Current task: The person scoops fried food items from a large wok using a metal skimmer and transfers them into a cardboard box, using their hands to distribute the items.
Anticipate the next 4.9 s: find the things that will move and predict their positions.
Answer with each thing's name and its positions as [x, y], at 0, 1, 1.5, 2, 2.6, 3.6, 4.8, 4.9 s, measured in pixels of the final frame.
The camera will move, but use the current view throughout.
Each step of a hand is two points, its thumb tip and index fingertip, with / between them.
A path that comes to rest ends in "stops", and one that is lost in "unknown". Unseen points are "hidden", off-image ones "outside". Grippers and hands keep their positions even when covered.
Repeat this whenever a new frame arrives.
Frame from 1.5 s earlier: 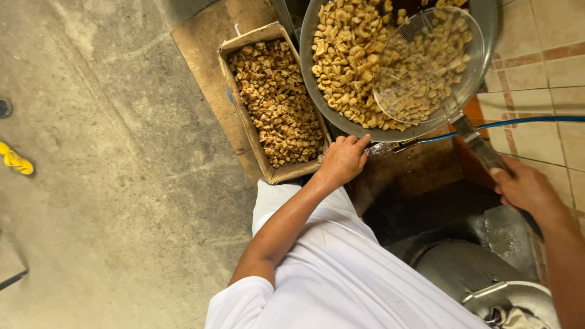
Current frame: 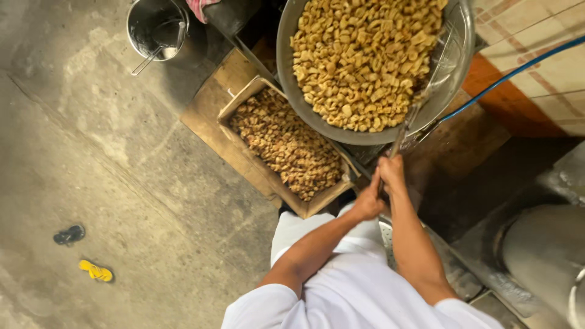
long-handled metal wire skimmer: [422, 99] [373, 92] [427, 116] [368, 117] [349, 111] [321, 116] [313, 108] [307, 118]
left hand: [382, 200]/[376, 164] [340, 186]/[340, 156] [360, 211]/[367, 181] [302, 189]/[316, 160] [272, 183]/[286, 153] [224, 148]/[247, 128] [200, 147]/[228, 130] [194, 144]/[224, 128]
right hand: [383, 159]/[388, 151] [341, 148]/[344, 142] [376, 167]/[383, 169] [321, 157]/[325, 151] [289, 150]/[296, 144] [258, 132]/[265, 131] [241, 126]/[250, 124] [238, 129]/[246, 129]

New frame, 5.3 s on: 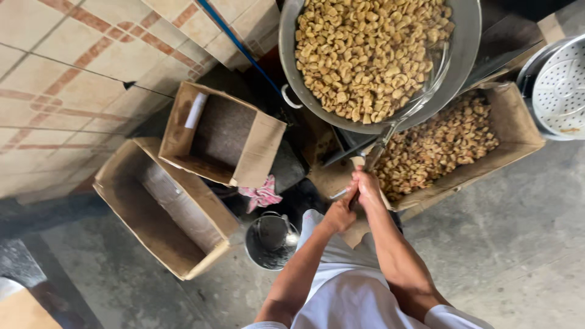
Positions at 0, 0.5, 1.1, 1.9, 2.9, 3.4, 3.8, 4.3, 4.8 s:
long-handled metal wire skimmer: [411, 108] [387, 95] [383, 90] [400, 133] [399, 124] [419, 115] [431, 114] [433, 64] [408, 34]
left hand: [352, 211]/[355, 182] [336, 221]/[340, 182] [350, 199]/[346, 166] [308, 212]/[319, 187] [350, 227]/[350, 193] [415, 235]/[394, 194] [415, 215]/[421, 198] [391, 139]/[398, 124] [377, 100]/[378, 81]
right hand: [356, 175]/[358, 167] [341, 177]/[342, 162] [346, 159]/[351, 151] [323, 177]/[331, 172] [349, 186]/[353, 179] [397, 183]/[395, 177] [439, 184]/[451, 169] [444, 126]/[450, 117] [432, 86]/[437, 75]

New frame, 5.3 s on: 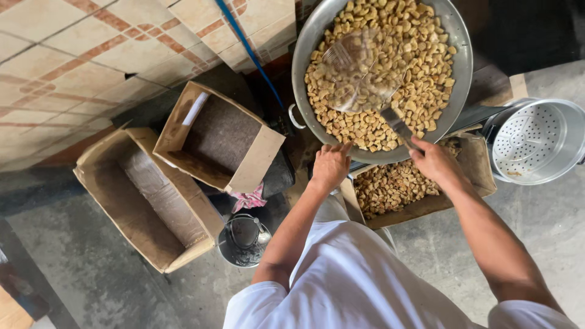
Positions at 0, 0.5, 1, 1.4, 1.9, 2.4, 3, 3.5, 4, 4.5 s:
long-handled metal wire skimmer: [373, 93] [367, 93] [364, 94] [381, 95] [401, 98] [393, 65] [375, 70] [363, 84] [368, 90] [378, 93]
left hand: [348, 158]/[350, 141] [351, 157]/[353, 141] [352, 157]/[355, 141] [351, 154]/[354, 138] [352, 148]/[353, 131] [347, 152]/[352, 138] [340, 137]/[345, 122] [341, 142]/[344, 126] [344, 143]/[346, 127] [350, 142]/[354, 124]
right hand: [413, 152]/[414, 139] [421, 145]/[420, 129] [412, 139]/[412, 125] [422, 139]/[423, 126] [431, 158]/[438, 143] [405, 130]/[412, 118] [396, 130]/[401, 118] [404, 141]/[404, 129] [414, 146]/[413, 131] [415, 138]/[414, 126]

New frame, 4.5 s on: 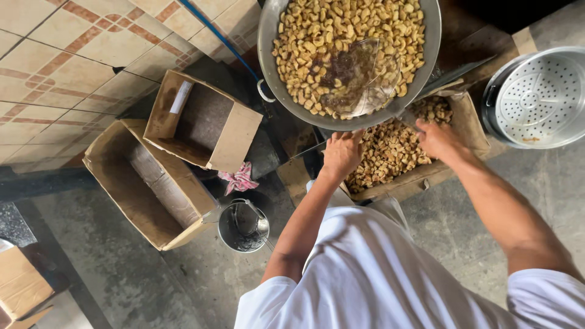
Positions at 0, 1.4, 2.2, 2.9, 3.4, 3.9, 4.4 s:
long-handled metal wire skimmer: [384, 96] [367, 71] [346, 85] [374, 93] [389, 72] [431, 70] [367, 106]
left hand: [360, 146]/[363, 128] [336, 144]/[340, 127] [325, 152]/[327, 137] [410, 174]/[401, 162] [446, 192]/[431, 162] [432, 198]/[435, 181] [365, 211]/[355, 203]
right hand: [425, 136]/[423, 124] [383, 129]/[389, 118] [388, 139]/[389, 126] [406, 138]/[414, 119] [415, 145]/[421, 123] [418, 142]/[434, 132] [351, 172]/[356, 170]

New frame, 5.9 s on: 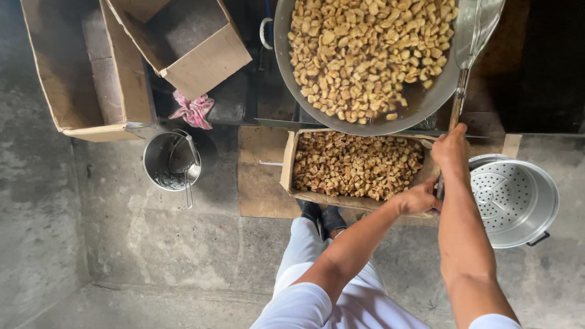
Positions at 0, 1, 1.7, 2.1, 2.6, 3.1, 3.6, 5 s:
long-handled metal wire skimmer: [466, 64] [379, 73] [442, 14] outside [461, 13] [447, 38] outside outside
left hand: [445, 211]/[440, 178] [414, 205]/[393, 196] [522, 140]/[508, 136] [572, 80]/[569, 82] [557, 116]/[544, 116] [570, 122]/[536, 125] outside outside/[581, 23]
right hand: [445, 136]/[457, 131] [383, 158]/[387, 161] [464, 106]/[472, 99] [524, 49]/[532, 44] [492, 93]/[495, 88] [501, 105]/[506, 103] [524, 43]/[526, 33] [530, 24]/[539, 19]

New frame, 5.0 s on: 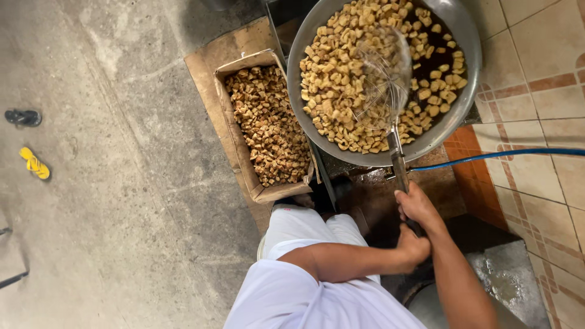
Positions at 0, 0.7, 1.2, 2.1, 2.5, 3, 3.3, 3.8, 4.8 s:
long-handled metal wire skimmer: [390, 110] [415, 55] [405, 91] [406, 96] [477, 124] [437, 155] [428, 147] [391, 127] [393, 167]
left hand: [429, 236]/[407, 224] [484, 154]/[495, 153] [478, 183]/[492, 189] [411, 207]/[391, 202] [410, 241]/[407, 231] [367, 227]/[366, 212] [350, 232]/[347, 214] [322, 215]/[317, 199] [308, 204]/[308, 198]
right hand: [395, 192]/[401, 195] [440, 123]/[451, 111] [440, 157]/[447, 139] [388, 168]/[391, 171] [418, 192]/[428, 189] [378, 193]/[382, 193] [366, 191]/[371, 193] [335, 177]/[338, 180] [325, 180]/[328, 181]

